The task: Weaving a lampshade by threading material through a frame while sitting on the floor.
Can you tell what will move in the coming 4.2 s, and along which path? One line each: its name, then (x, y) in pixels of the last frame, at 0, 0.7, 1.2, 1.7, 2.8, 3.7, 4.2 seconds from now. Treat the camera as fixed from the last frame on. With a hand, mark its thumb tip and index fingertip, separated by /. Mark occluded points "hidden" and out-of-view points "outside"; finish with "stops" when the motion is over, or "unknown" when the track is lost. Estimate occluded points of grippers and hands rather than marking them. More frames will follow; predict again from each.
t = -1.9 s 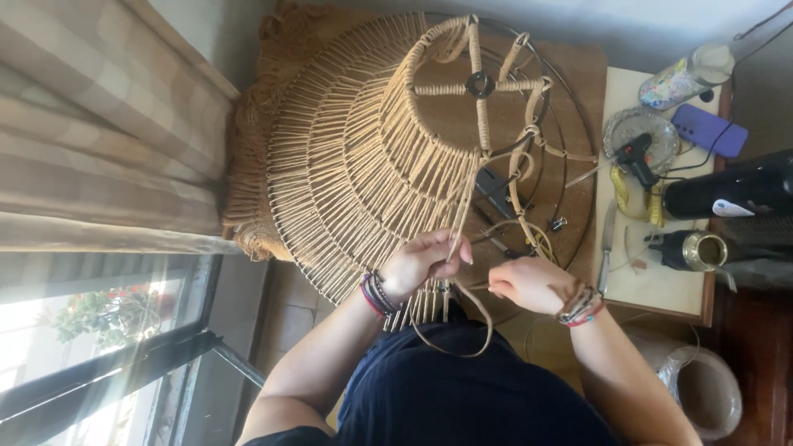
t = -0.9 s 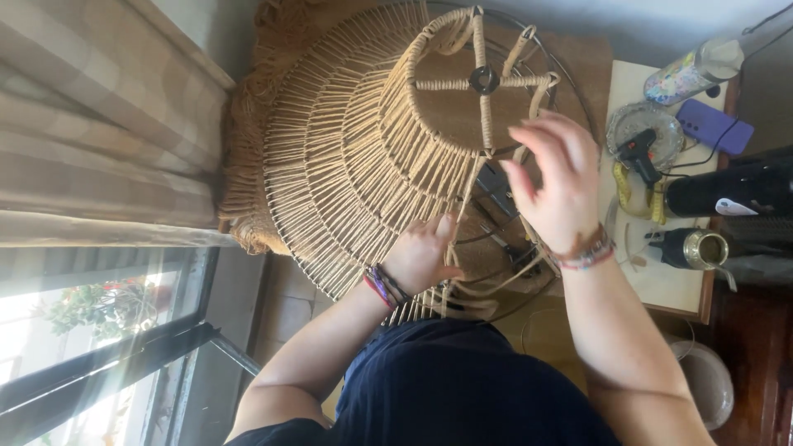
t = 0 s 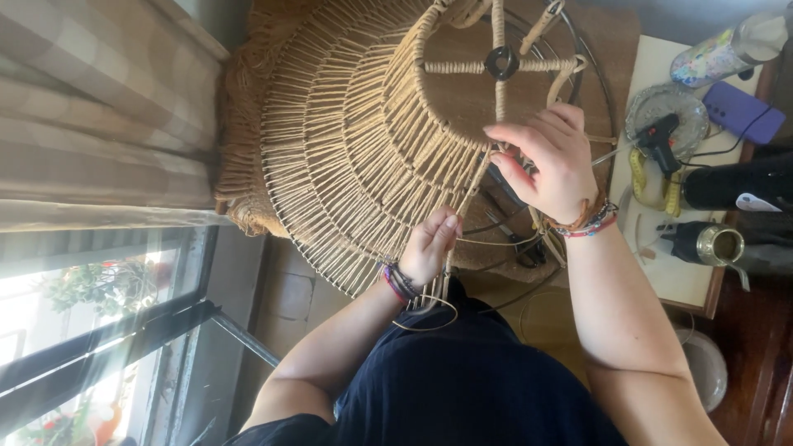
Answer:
loose tan weaving cord: (455, 229) (459, 217) (445, 224) (434, 239) (454, 249) (394, 243) (394, 243)
black binder clip: (569, 206) (569, 206) (561, 217) (641, 160) (471, 135) stops
left hand: (452, 216)/(463, 235) (475, 199)/(488, 238) (466, 206)/(476, 246) (430, 232)/(434, 260) (449, 237)/(453, 259) (557, 244)/(574, 243) (580, 248)/(593, 246)
right hand: (489, 152)/(487, 128) (582, 244)/(579, 244) (561, 215)/(573, 210) (627, 184)/(640, 184) (523, 171)/(545, 156) (596, 242)/(602, 236) (597, 250)/(604, 248)

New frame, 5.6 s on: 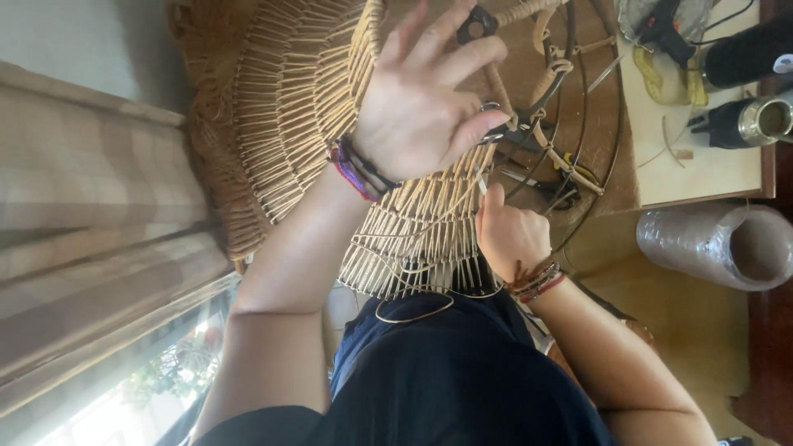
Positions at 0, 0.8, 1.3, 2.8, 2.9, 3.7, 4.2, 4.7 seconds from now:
woven lampshade on wire frame: (421, 136) (418, 126) (425, 121) (428, 109) (427, 110) (436, 113) (430, 122) (493, 101)
metal knife: (483, 188) (483, 183) (479, 181) (470, 214) (470, 216) (487, 237) (509, 221) (651, 176)
left hand: (510, 115)/(472, 118) (505, 100)/(457, 108) (507, 100)/(460, 112) (471, 90)/(472, 92) (471, 90)/(473, 93) (470, 95)/(470, 99) (469, 97)/(471, 96) (570, 228)/(587, 210)
right hand: (484, 207)/(499, 205) (488, 211)/(495, 196) (484, 206)/(490, 203) (469, 234)/(475, 221) (471, 234)/(476, 223) (493, 248)/(499, 254) (513, 242)/(517, 250) (629, 189)/(624, 197)

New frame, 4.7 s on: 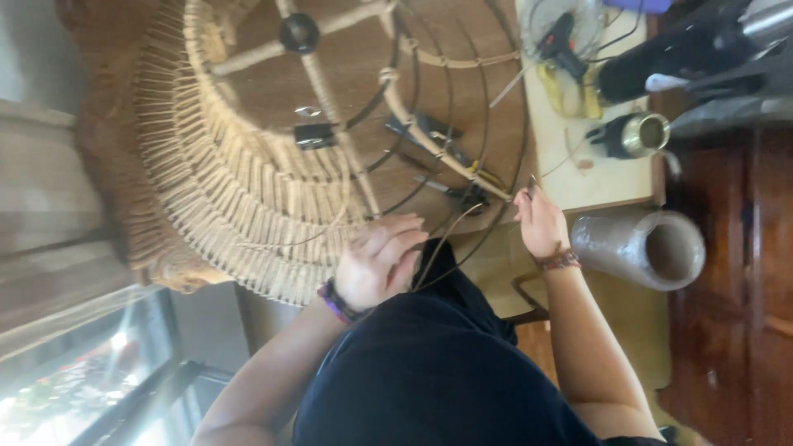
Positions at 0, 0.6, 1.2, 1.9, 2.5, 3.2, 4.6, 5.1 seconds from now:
woven lampshade on wire frame: (325, 126) (322, 173) (292, 173) (299, 160) (300, 155) (306, 143) stops
loose tan weaving cord: (328, 225) (328, 225) (325, 244) (346, 265) (338, 216) (334, 207) (320, 184) (318, 166)
black binder clip: (313, 135) (313, 135) (276, 171) (490, 147) hidden hidden hidden hidden
metal knife: (533, 186) (487, 145) (496, 156) (510, 172) stops
left hand: (416, 251)/(430, 234) (382, 244)/(361, 227) (331, 276)/(317, 248) (334, 299)/(341, 277) (328, 262)/(324, 228) (347, 260)/(322, 220) (341, 234)/(297, 202) (311, 203)/(293, 188)
right hand: (518, 198)/(517, 205) (490, 150)/(497, 140) (267, 199)/(271, 156) (494, 137)/(498, 150) (369, 201)/(356, 184) (315, 223)/(337, 202) (322, 224)/(283, 165) (338, 202)/(282, 171)

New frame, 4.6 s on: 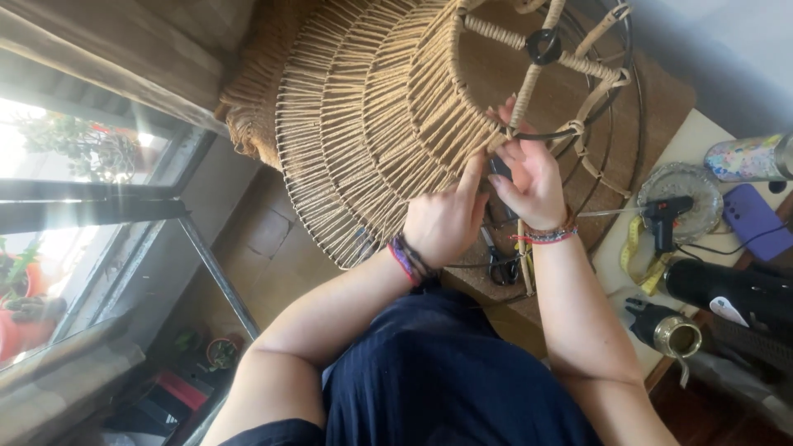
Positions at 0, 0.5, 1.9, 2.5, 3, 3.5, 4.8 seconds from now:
loose tan weaving cord: (486, 151) (495, 140) (495, 152) (492, 159) (458, 191) (448, 198) (455, 238)
left hand: (481, 196)/(478, 145) (480, 156)/(477, 135) (505, 157)/(488, 186) (500, 163)/(485, 189) (445, 221)/(443, 228) (440, 215)/(432, 232) (438, 256)/(432, 249)
right hand: (482, 175)/(504, 110) (499, 171)/(486, 116) (488, 172)/(488, 190) (480, 163)/(492, 177) (495, 161)/(488, 155) (474, 150)/(470, 154) (507, 192)/(465, 181)

